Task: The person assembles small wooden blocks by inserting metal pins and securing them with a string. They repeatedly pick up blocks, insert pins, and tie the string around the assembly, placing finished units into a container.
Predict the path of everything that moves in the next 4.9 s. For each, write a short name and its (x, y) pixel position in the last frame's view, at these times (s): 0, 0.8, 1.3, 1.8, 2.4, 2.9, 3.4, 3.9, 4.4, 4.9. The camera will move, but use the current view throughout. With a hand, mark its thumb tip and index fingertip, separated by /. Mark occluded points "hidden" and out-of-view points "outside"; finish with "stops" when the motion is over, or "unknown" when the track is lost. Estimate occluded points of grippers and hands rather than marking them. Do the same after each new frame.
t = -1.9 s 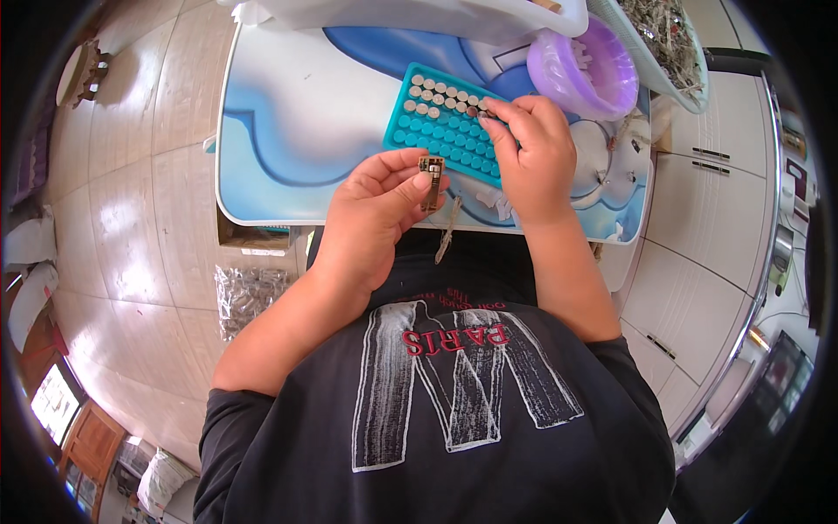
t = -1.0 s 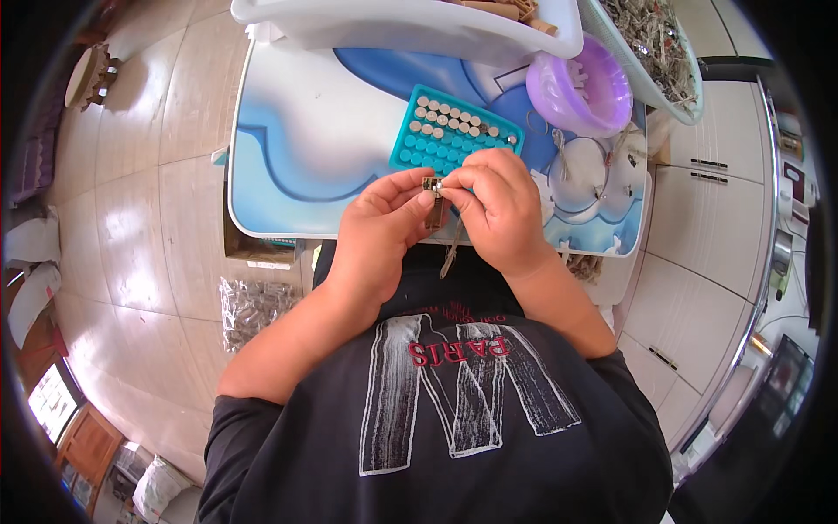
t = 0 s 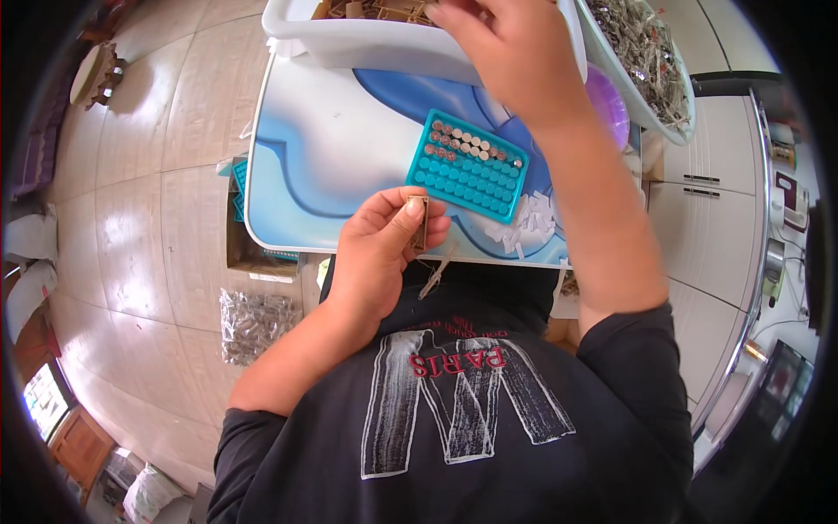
brown cork-shaped casing with LED string: (419, 225) (420, 220) (455, 234) (461, 238) (468, 247) (480, 244) (500, 255) (500, 260) (464, 242) (463, 244)
brown half-round casing cover: hidden (417, 92) (479, 222) (480, 236) (472, 247) (481, 241) (500, 253) (502, 258) (464, 242) (463, 244)
left hand: (415, 199)/(424, 195) (415, 188)/(428, 180) (463, 205)/(468, 202) (463, 205)/(471, 201) (455, 198)/(486, 209) (488, 254)/(474, 193) (486, 266)/(485, 246) (488, 253)/(493, 241) (463, 219)/(482, 212) (461, 217)/(480, 215)
right hand: (443, 10)/outside (443, 92)/(450, 79) (473, 253)/(494, 219) (472, 259)/(495, 217) (470, 271)/(485, 229) (475, 274)/(491, 219) (519, 266)/(518, 238) (508, 270)/(519, 232) (524, 258)/(536, 238) (517, 246)/(526, 237)

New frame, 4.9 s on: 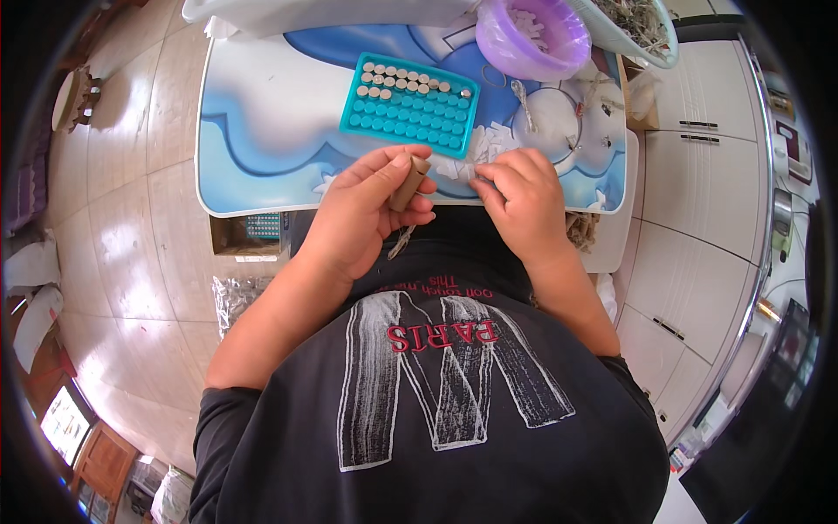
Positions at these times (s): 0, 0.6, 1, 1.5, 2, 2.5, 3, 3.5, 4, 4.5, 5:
brown cork-shaped casing with LED string: (409, 185) (406, 184) (405, 184) (412, 186) (419, 190) (418, 188) (418, 185) (417, 187) (478, 204) (654, 232) hidden
brown half-round casing cover: (409, 185) (406, 184) (405, 184) (412, 186) (419, 190) (418, 188) (418, 185) (417, 187) (478, 204) (654, 232) hidden
small white insulating tab: hidden hidden hidden (503, 151) (509, 146) (436, 175) (436, 173) (430, 175) hidden hidden hidden
right hand: (480, 185)/(487, 173) (488, 166)/(496, 154) (497, 158)/(503, 149) (510, 149)/(509, 143) (512, 151)/(517, 148) (449, 176)/(456, 172) (443, 177)/(450, 170) (437, 175)/(442, 166) (522, 191)/(501, 172) (667, 229)/(660, 230) (586, 154)/(588, 145)

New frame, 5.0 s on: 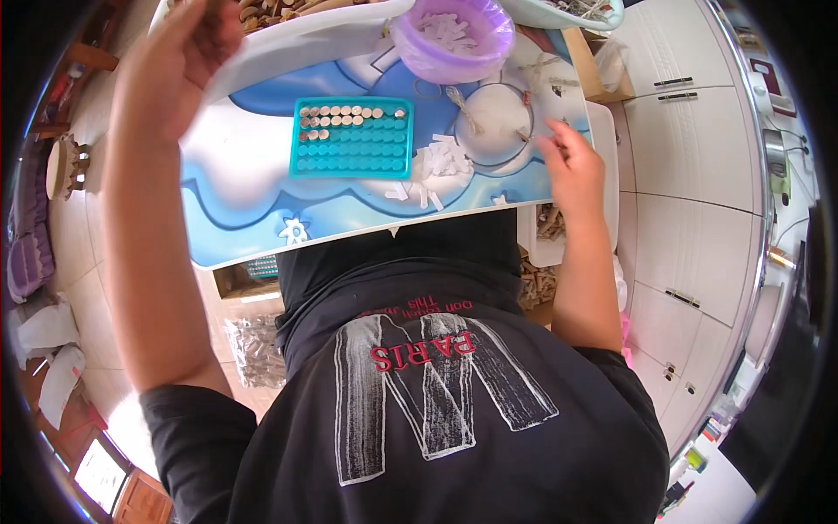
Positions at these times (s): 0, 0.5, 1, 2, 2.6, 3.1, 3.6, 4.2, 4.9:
brown cork-shaped battery casing: hidden (333, 182) (356, 210) (370, 224) (373, 221) (376, 224) (361, 205) (347, 200) (360, 198)
bundled LED wire with switch: (465, 111) (561, 180) (374, 296) (379, 279) (379, 289) (367, 281) (361, 269) (381, 246) (378, 247)
left hand: (194, 4)/outside (326, 163)/(363, 179) (339, 189)/(378, 185) (355, 201)/(382, 181) (351, 197)/(381, 175) (366, 199)/(385, 181) (344, 190)/(346, 177) (332, 185)/(330, 173) (345, 183)/(343, 175)
right hand: (544, 140)/(546, 130) (564, 171)/(568, 159) (384, 204)/(390, 200) (386, 201)/(388, 199) (387, 200)/(390, 196) (386, 198)/(390, 194) (368, 235)/(391, 216) (383, 225)/(391, 213) (377, 230)/(372, 215)

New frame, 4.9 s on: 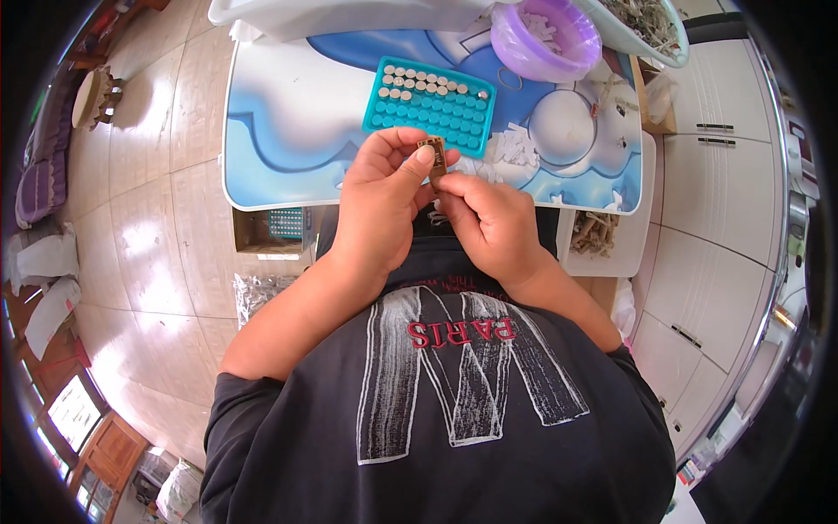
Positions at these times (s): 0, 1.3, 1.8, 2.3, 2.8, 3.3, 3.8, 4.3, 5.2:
brown cork-shaped battery casing: (435, 164) (421, 174) (420, 168) (425, 168) (418, 163) (417, 163) (417, 161) (419, 162) (416, 168)
bundled LED wire with switch: (439, 217) (431, 228) (430, 223) (433, 220) (423, 218) stops
silver button battery: (483, 94) (482, 95) (449, 129) (428, 153) (418, 156) (418, 156) (417, 156) (420, 155) hidden
silver button battery: (462, 88) (462, 88) (462, 88) (462, 88) (461, 90) (421, 144) (419, 150) (422, 150) hidden
silver button battery: (452, 85) (452, 85) (452, 85) (452, 85) (452, 85) (452, 85) (453, 85) (421, 139) hidden
left hand: (424, 146)/(421, 138) (404, 150)/(419, 140) (405, 145)/(417, 139) (412, 143)/(422, 136) (404, 143)/(415, 134) (405, 142)/(416, 133) (403, 140)/(414, 132) (405, 139)/(417, 132) (414, 146)/(423, 139)
right hand: (443, 200)/(443, 183) (484, 101)/(489, 94) (456, 131)/(464, 126) (434, 161)/(446, 151) (467, 95)/(472, 87) (434, 149)/(440, 140) (463, 91)/(465, 80) (436, 142)/(443, 136) (434, 160)/(435, 148)

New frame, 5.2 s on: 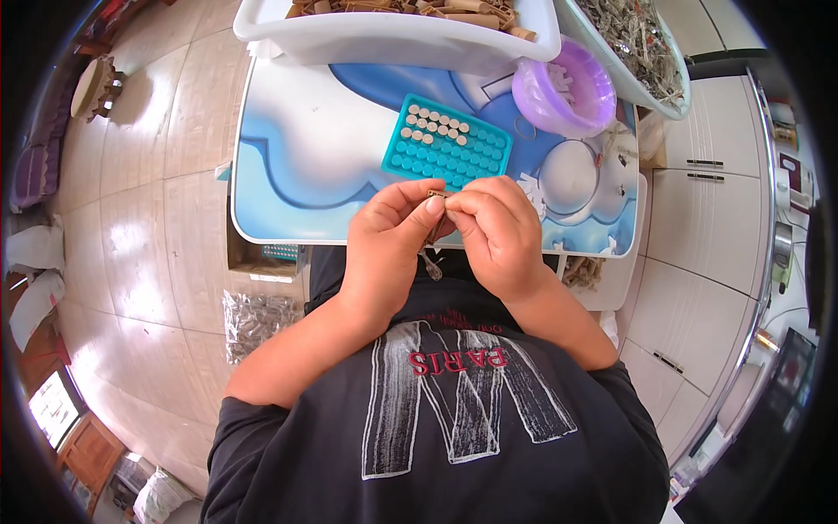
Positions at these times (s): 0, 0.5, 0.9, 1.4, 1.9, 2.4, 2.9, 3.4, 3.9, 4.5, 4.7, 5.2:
brown cork-shaped battery casing: (433, 216) (408, 213) (404, 215) (414, 213) (433, 221) (443, 223) (450, 225) (479, 233) (479, 219) (470, 250) (471, 247) (461, 240)
bundled LED wire with switch: (431, 266) (412, 285) (441, 272) (435, 266) (445, 274) (450, 279) (448, 274) (448, 287) (456, 279) (456, 288) (456, 286) (441, 281)
brown half-round casing cover: hidden hidden hidden hidden (458, 210) (460, 224) (452, 217) (480, 231) (479, 219) (470, 250) (471, 247) (461, 240)
silver button battery: hidden hidden (407, 209) (418, 206) (438, 213) (448, 218) hidden hidden hidden hidden hidden hidden
silver button battery: hidden hidden (407, 201) (417, 199) (437, 208) (449, 212) hidden hidden hidden hidden hidden hidden
silver button battery: hidden hidden (407, 196) (417, 193) (438, 202) (450, 207) hidden hidden hidden hidden hidden hidden
left hand: (433, 195)/(440, 186) (402, 184)/(415, 176) (397, 189)/(414, 182) (404, 184)/(425, 177) (418, 193)/(448, 183) (424, 193)/(457, 190) (454, 210)/(468, 191) (470, 251)/(465, 211) (463, 232)/(457, 222) (475, 232)/(486, 233) (472, 226)/(485, 228) (461, 217)/(476, 223)
right hand: (452, 210)/(456, 200) (481, 160)/(482, 150) outside outside (450, 218)/(456, 193) (457, 252)/(473, 204) (449, 255)/(459, 206) (491, 241)/(492, 210) (503, 223)/(497, 197) (552, 177)/(556, 154) (587, 91)/(585, 80) (549, 78)/(545, 67)

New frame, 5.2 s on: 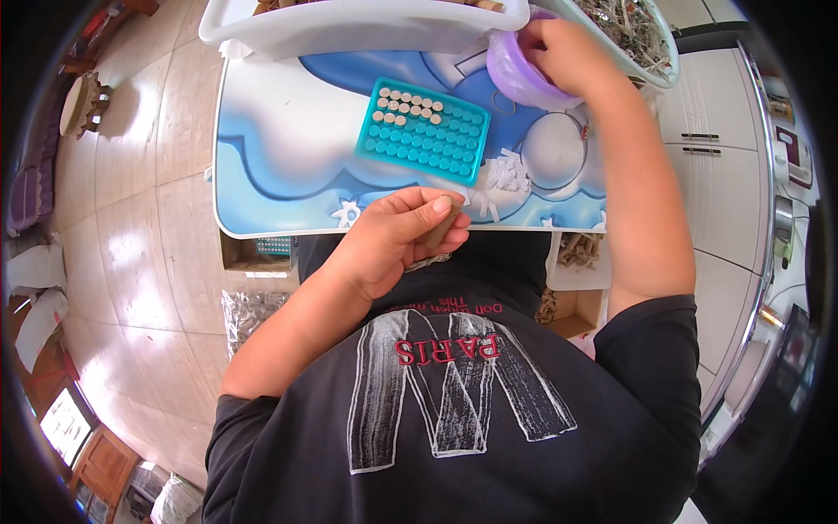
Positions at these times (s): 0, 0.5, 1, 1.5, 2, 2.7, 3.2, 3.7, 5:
brown cork-shaped battery casing: (443, 220) (440, 220) (437, 211) (432, 208) (436, 207) (440, 209) (442, 210) (441, 207) (559, 206)
bundled LED wire with switch: (424, 263) (432, 261) (442, 260) (437, 252) (437, 252) (433, 255) (442, 258) (441, 254) (484, 251)
brown half-round casing cover: (443, 220) (440, 220) (437, 211) (432, 208) (436, 207) (440, 209) (442, 210) (441, 207) (559, 206)
small white insulating tab: hidden (573, 46) (494, 175) (451, 197) (455, 192) (455, 204) (456, 200) (453, 197) hidden
left hand: (441, 197)/(458, 203) (438, 193)/(454, 198) (421, 181)/(450, 187) (421, 178)/(446, 191) (430, 177)/(449, 196) (431, 178)/(461, 195) (435, 182)/(461, 193) (435, 178)/(459, 190) (476, 163)/(467, 136)
right hand: (527, 51)/(523, 41) (582, 40)/(576, 40) (512, 162)/(501, 163) (467, 203)/(461, 172) (468, 205)/(461, 170) (465, 207)/(468, 201) (461, 204)/(469, 198) (459, 202)/(467, 195) (590, 202)/(573, 190)

